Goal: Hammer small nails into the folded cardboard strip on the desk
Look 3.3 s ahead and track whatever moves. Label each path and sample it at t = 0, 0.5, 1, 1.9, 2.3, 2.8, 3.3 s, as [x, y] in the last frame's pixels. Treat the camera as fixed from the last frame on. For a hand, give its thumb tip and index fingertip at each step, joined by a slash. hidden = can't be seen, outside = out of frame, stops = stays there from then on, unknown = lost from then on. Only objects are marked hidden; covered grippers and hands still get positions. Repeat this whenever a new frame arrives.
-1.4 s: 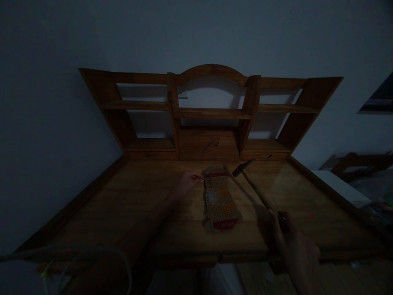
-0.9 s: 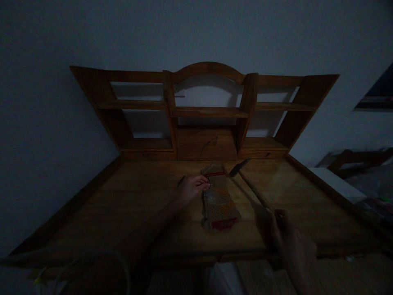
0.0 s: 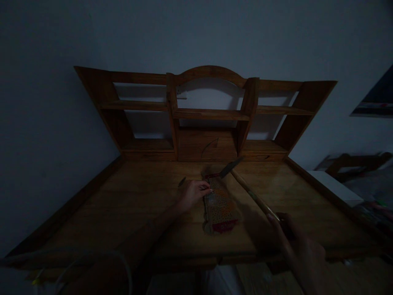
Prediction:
hammer with wooden handle: [250, 192] [242, 195] [242, 196] [245, 192] [244, 195] stops
right hand: [274, 222]/[276, 216] [274, 229]/[272, 217] [274, 231]/[273, 220] [271, 225]/[276, 212] [271, 227]/[275, 215] stops

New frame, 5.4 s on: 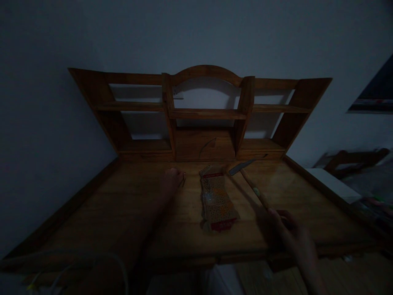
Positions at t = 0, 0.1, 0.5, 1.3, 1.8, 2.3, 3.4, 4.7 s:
hammer with wooden handle: [254, 188] [254, 189] [254, 188] [256, 189] [253, 190] [251, 191] [240, 200] [242, 201]
small metal nail: hidden [187, 176] [190, 179] [199, 187] [209, 192] stops
left hand: [183, 173]/[180, 177] [185, 174]/[181, 177] [184, 174]/[183, 172] [198, 190]/[198, 189] [209, 192]/[211, 192] [209, 194]/[212, 193] [209, 195]/[212, 196] [209, 196]/[211, 199]
right hand: [272, 214]/[272, 215] [272, 214]/[272, 216] [271, 214]/[271, 216] [275, 212]/[270, 216] [273, 213]/[269, 215] [272, 214]/[269, 215] [270, 226]/[273, 214] [269, 228]/[274, 217]

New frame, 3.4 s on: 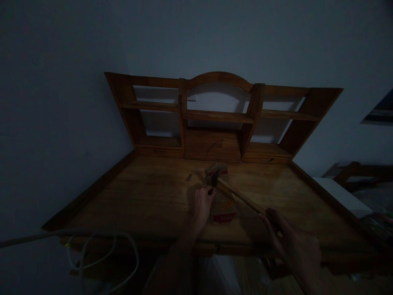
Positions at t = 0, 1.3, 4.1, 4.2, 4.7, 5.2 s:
hammer with wooden handle: [242, 197] [243, 197] [261, 191] [261, 190] [257, 190] [257, 190]
small dark metal nail: [189, 177] [189, 177] hidden [201, 185] [214, 187] [214, 192]
right hand: [267, 221]/[271, 211] [267, 223]/[272, 214] [278, 216]/[276, 216] [278, 216]/[276, 216] [276, 217]/[275, 218] [275, 214]/[275, 217]

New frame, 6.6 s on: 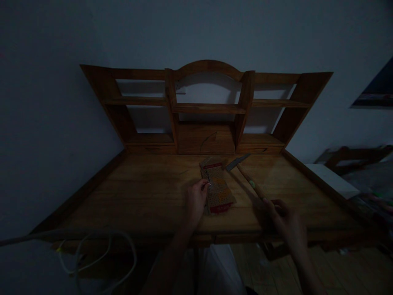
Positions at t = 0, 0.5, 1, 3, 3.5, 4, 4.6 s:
hammer with wooden handle: [251, 181] [251, 183] [241, 187] [248, 183] stops
small metal nail: [184, 172] [184, 172] [184, 172] [184, 173] [191, 177] [201, 183] [211, 183]
left hand: [209, 184]/[210, 183] [210, 184]/[211, 184] [210, 184]/[211, 185] [181, 172]/[181, 173] [180, 185]/[183, 187] [200, 182]/[201, 178] [211, 185]/[211, 186]
right hand: [269, 204]/[269, 205] [270, 207]/[274, 204] [265, 211]/[271, 201] [267, 200]/[268, 205] stops

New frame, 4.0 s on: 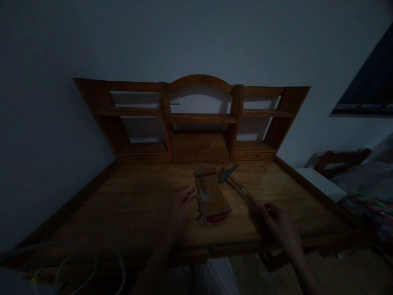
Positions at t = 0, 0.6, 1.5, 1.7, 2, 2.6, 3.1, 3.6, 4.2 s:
hammer with wooden handle: [242, 190] [242, 190] [238, 200] [241, 201] [237, 207] [238, 207] [252, 188] [247, 187] [246, 188]
small metal nail: [196, 193] [206, 192] [205, 196] [207, 197] [205, 199] [206, 198] hidden hidden hidden
left hand: [194, 192]/[196, 187] [206, 195]/[206, 195] [206, 197]/[209, 197] [207, 196]/[208, 195] [206, 198]/[208, 197] [206, 198]/[209, 197] [204, 193]/[204, 187] [212, 194]/[205, 180] [216, 171]/[201, 166]
right hand: [261, 208]/[262, 211] [261, 207]/[262, 212] [267, 225]/[268, 213] [269, 231]/[271, 217] [267, 235]/[268, 221] [268, 235]/[269, 222] [271, 213]/[271, 212] [265, 207]/[264, 209] [264, 205]/[265, 209]

